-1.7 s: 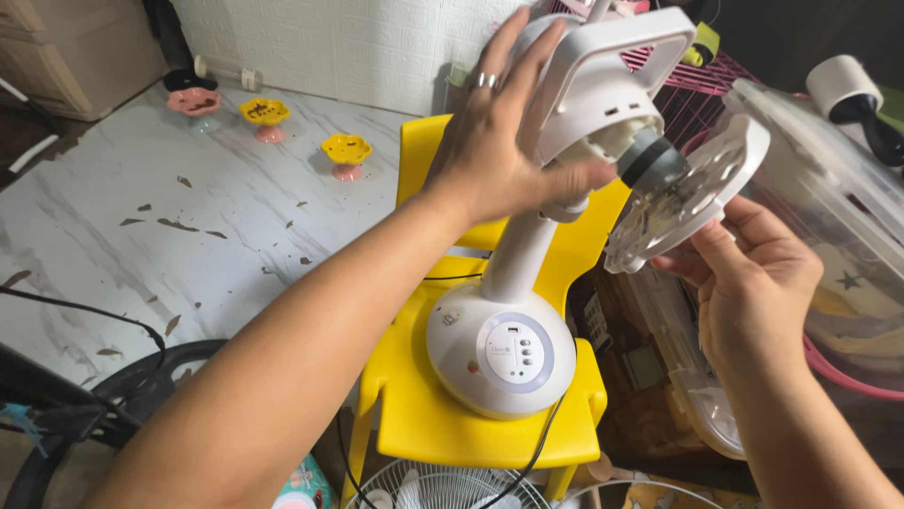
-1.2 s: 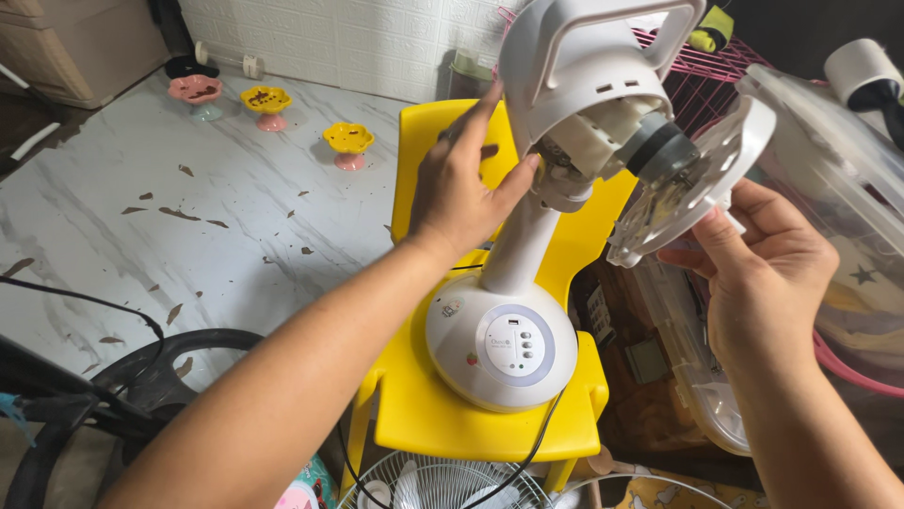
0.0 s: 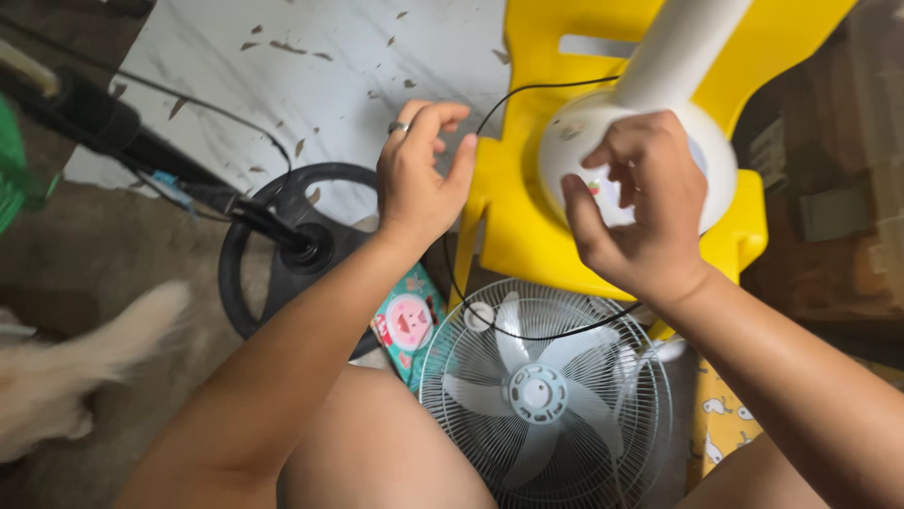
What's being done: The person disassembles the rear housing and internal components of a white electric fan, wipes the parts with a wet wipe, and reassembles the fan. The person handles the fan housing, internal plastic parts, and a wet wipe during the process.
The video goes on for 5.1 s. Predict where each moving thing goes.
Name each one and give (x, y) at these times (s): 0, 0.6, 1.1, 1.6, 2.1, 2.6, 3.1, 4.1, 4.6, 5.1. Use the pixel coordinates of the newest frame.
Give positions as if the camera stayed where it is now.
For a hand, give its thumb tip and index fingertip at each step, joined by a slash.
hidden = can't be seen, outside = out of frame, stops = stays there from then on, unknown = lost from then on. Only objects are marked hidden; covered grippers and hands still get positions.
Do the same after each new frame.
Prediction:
teal wet wipes pack: (408, 322) (399, 324) (377, 306) (324, 266) (335, 250) (327, 227) (353, 195) (447, 189) (446, 192) (465, 192)
white wet wipe: hidden hidden hidden hidden hidden hidden (390, 235) (469, 205) (461, 178) (452, 51)
left hand: (470, 138)/(463, 109) (375, 288)/(354, 287) (368, 284)/(362, 291) (306, 259)/(305, 245) (297, 214)/(311, 207) (287, 178)/(304, 182) (309, 147)/(321, 157) (459, 174)/(449, 177) (446, 169)/(435, 170) (449, 163)/(442, 166)
right hand: (572, 176)/(599, 161) (367, 258)/(381, 253) (381, 314)/(389, 307) (349, 276)/(348, 251) (361, 237)/(336, 215) (356, 216)/(354, 189) (387, 194)/(389, 204) (467, 187)/(474, 182) (464, 157)/(474, 147) (520, 52)/(498, 74)

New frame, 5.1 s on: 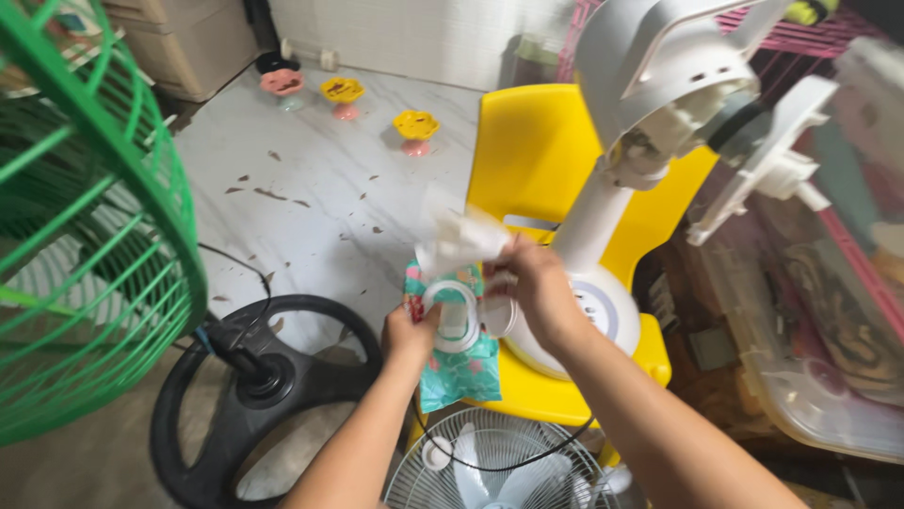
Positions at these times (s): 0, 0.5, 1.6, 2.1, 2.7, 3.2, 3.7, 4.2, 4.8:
white electric fan body: (600, 212) (600, 212) (615, 192) (619, 156) (623, 141) (621, 186) (614, 180) (607, 205) (607, 204)
round white perforated motor cover: (763, 160) (763, 160) (763, 160) (707, 139) (746, 155) (788, 142) (785, 144) (731, 176) (731, 176)
teal wet wipes pack: (455, 332) (516, 349) stops
white wet wipe: (460, 240) (610, 229) (560, 271) (776, 85) outside outside (731, 52) (731, 68) (740, 36)
left hand: (442, 309)/(433, 311) (498, 192)/(448, 148) (690, 43)/outside (682, 171)/(690, 165) (697, 177)/(703, 154) (715, 221)/(760, 183) (718, 209)/(765, 164) (626, 29)/(618, 4) (706, 31)/(639, 1)
right hand: (506, 245)/(490, 255) (629, 236)/(631, 241) (599, 292)/(580, 233) (737, 166)/(756, 95) outside outside (753, 71)/(762, 72) (650, 136)/(644, 125) (738, 11)/(717, 10)

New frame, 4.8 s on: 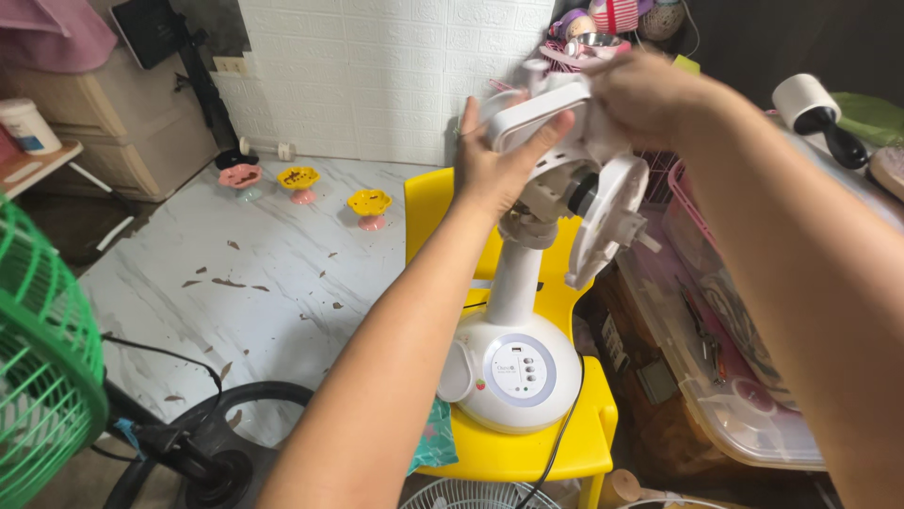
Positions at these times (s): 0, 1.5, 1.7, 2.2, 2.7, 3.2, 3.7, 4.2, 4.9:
white electric fan body: (520, 262) (533, 277) (535, 279) (538, 289) (577, 304) (583, 310) (569, 305) (562, 302) (541, 297)
white wet wipe: (600, 120) (543, 310) (537, 313) (492, 404) (688, 213) (596, 282) (615, 132) (627, 213) (518, 354)
left hand: (560, 127)/(520, 98) (549, 147)/(513, 126) (551, 147)/(521, 134) (551, 150)/(526, 137) (566, 254)/(541, 237) (588, 238)/(580, 262) (573, 252)/(572, 236) (568, 250)/(563, 233) (556, 299)/(542, 259)
right hand: (593, 103)/(580, 101) (561, 325)/(551, 314) (528, 332)/(528, 332) (508, 421)/(484, 394) (721, 235)/(696, 230) (606, 308)/(598, 295) (652, 135)/(626, 116) (635, 229)/(623, 218) (525, 375)/(526, 359)

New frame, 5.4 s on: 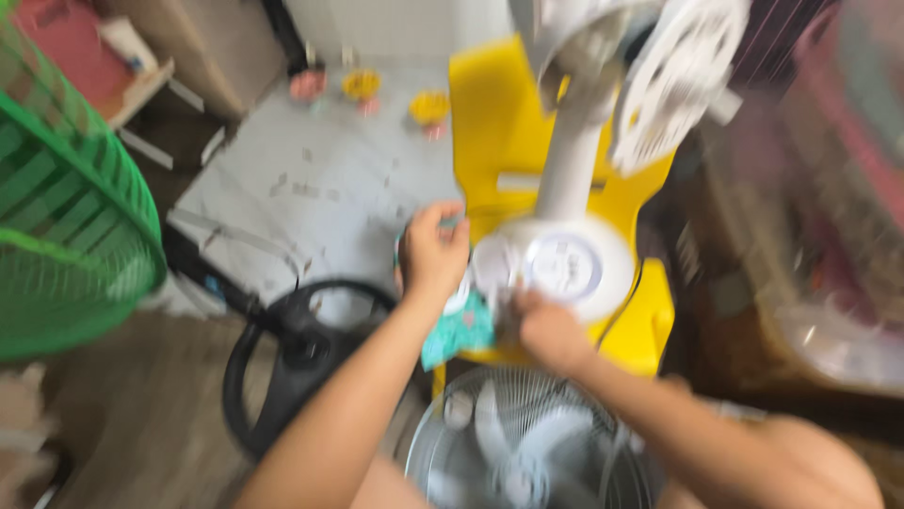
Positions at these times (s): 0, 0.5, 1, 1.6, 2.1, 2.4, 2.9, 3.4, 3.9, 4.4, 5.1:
white electric fan body: (572, 156) (572, 156) (566, 139) (584, 145) (598, 150) (607, 161) (630, 152) (609, 143) (584, 133) (573, 135) (580, 128)
round white perforated motor cover: (681, 78) (681, 78) (673, 42) (688, 51) (675, 58) (665, 64) (681, 54) (694, 31) (653, 3) (635, 4) (627, 15)
left hand: (464, 223)/(457, 207) (564, 63)/outside (579, 17)/outside outside (635, 14)/outside outside outside outside outside outside (594, 43)/outside
right hand: (516, 328)/(507, 303) (648, 156)/(812, 60) (637, 89)/outside (639, 98)/outside (653, 107)/outside (689, 99)/(756, 2) (678, 119)/outside (632, 89)/outside (612, 56)/outside (585, 51)/outside (667, 46)/outside

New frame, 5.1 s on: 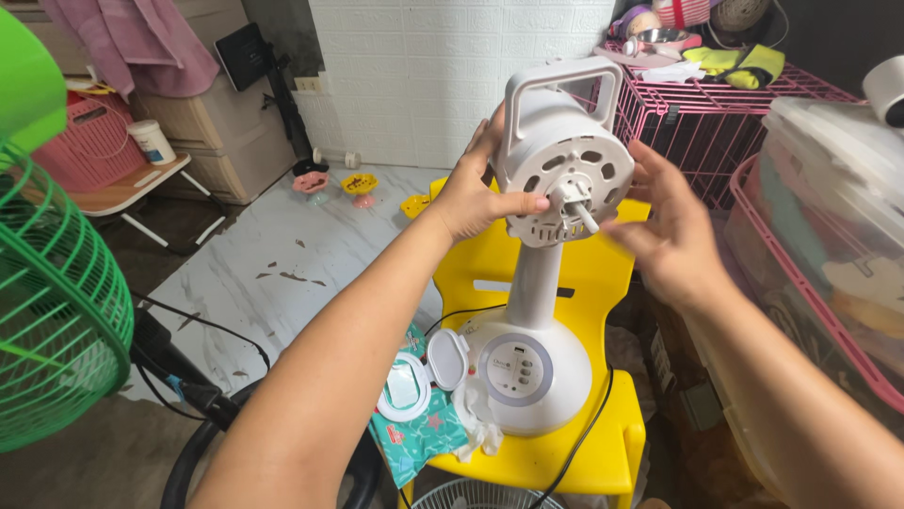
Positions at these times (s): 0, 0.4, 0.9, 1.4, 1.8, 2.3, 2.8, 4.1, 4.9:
left hand: (543, 208)/(517, 95) (548, 191)/(525, 96) (560, 203)/(519, 80) (539, 207)/(498, 94) (530, 191)/(504, 96) (527, 192)/(507, 97) (530, 196)/(511, 98) (535, 230)/(502, 93) (538, 235)/(522, 97)
right hand: (597, 219)/(634, 137) (594, 154)/(606, 120) (597, 159)/(618, 139) (595, 148)/(618, 125) (603, 139)/(619, 129) (638, 161)/(648, 122) (629, 124)/(579, 95) (621, 125)/(602, 148) (589, 173)/(595, 105)

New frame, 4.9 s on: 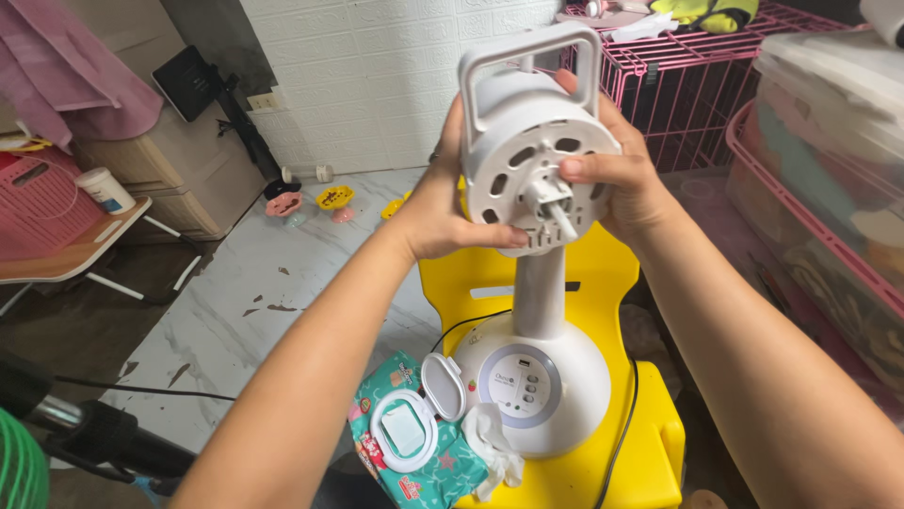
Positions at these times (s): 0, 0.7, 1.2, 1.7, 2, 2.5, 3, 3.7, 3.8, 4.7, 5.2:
white electric fan body: (538, 276) (551, 284) (541, 283) (531, 283) (532, 285) (534, 284) (553, 281) (567, 284) (568, 285) (553, 284) (541, 279)
round white perforated motor cover: (544, 187) (540, 186) (540, 188) (547, 180) (546, 182) (543, 179) (542, 172) (535, 170) (535, 174) (539, 175) (546, 169)
left hand: (520, 248)/(472, 85) (500, 170)/(477, 111) (492, 178)/(487, 93) (502, 171)/(488, 106) (527, 264)/(465, 115) (532, 254)/(464, 119) (527, 246)/(478, 117) (515, 244)/(518, 172) (517, 244)/(521, 174) (518, 247)/(473, 123) (557, 240)/(460, 137)
right hand: (568, 166)/(561, 79) (567, 164)/(567, 89) (568, 163)/(567, 93) (571, 167)/(552, 108) (571, 166)/(555, 115) (575, 169)/(559, 104) (576, 232)/(547, 164) (576, 236)/(548, 174) (574, 237)/(549, 174) (570, 222)/(555, 172) (553, 238)/(542, 174)

